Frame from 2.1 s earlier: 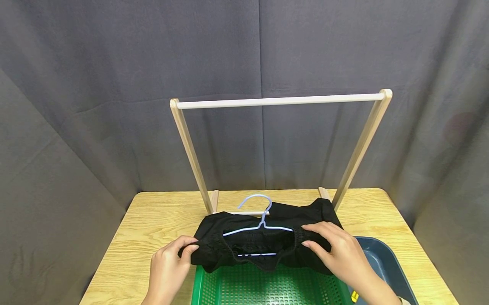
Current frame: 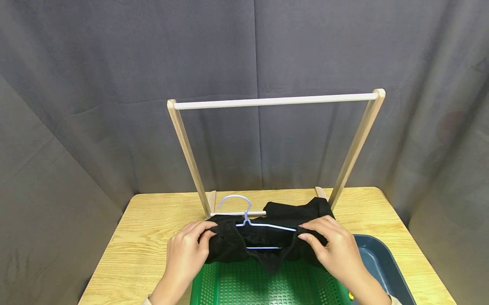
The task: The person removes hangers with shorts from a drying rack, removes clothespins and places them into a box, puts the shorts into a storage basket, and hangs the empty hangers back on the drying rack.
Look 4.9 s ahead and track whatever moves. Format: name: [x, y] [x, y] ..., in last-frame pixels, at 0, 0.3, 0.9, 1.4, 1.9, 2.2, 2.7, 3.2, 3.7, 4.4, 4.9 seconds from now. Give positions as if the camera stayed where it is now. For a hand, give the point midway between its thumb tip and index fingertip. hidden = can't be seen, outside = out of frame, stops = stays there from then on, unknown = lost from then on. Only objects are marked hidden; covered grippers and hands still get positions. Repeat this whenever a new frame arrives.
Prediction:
black shorts: [267, 240] [268, 241] [273, 241] [275, 241] [274, 242] [273, 241] [274, 242] [276, 246] stops
light blue wire hanger: [247, 235] [241, 235] [233, 237] [233, 236] [231, 235] [229, 234] [233, 233] [240, 235] [242, 234] [246, 236] [248, 235]
left hand: [218, 224] [210, 226] [205, 229] [203, 227] [201, 227] [201, 227] [206, 226] [212, 227] [214, 229] [218, 230] [219, 228]
right hand: [297, 227] [312, 227] [330, 228] [344, 236] [338, 240] [326, 244] [307, 271] [301, 281] [297, 279] [280, 249] [281, 222]

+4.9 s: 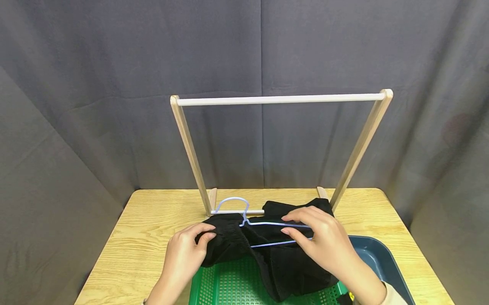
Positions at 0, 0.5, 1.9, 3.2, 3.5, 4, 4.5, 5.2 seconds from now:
light blue wire hanger: [248, 235] [250, 235] [272, 229] [286, 225] [286, 226] [285, 227] [285, 227] [290, 226]
left hand: [218, 226] [220, 224] [194, 224] [192, 236] [202, 243] [204, 247] [199, 239] [191, 202]
right hand: [281, 222] [277, 222] [296, 218] [310, 214] [309, 215] [309, 216] [309, 215] [313, 214]

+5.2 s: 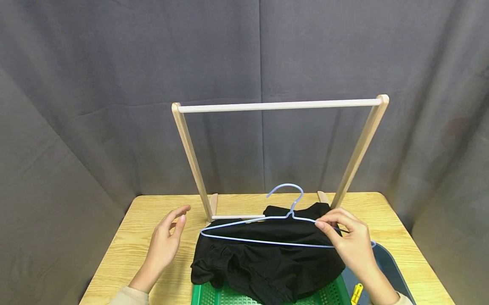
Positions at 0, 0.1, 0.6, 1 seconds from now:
left hand: [192, 208] [192, 203] [190, 178] [194, 167]

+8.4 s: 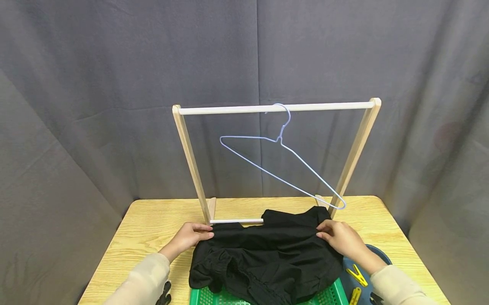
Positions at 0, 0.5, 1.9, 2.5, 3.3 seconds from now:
black shorts: [267, 258] [267, 256] [258, 270] [258, 269] [261, 279]
left hand: [216, 227] [217, 221] [247, 233] [244, 227] [248, 282]
right hand: [314, 228] [316, 221] [271, 236] [264, 227] [272, 276]

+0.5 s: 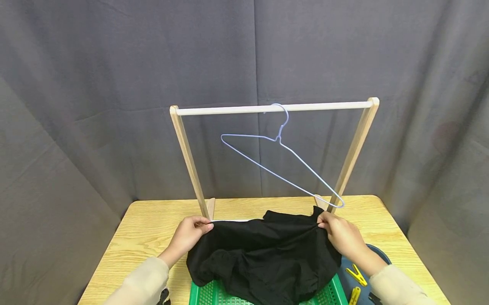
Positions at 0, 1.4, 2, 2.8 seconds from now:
black shorts: [266, 257] [257, 270] [257, 269] [260, 280]
left hand: [216, 222] [246, 233] [243, 227] [248, 282]
right hand: [315, 220] [270, 236] [264, 227] [271, 276]

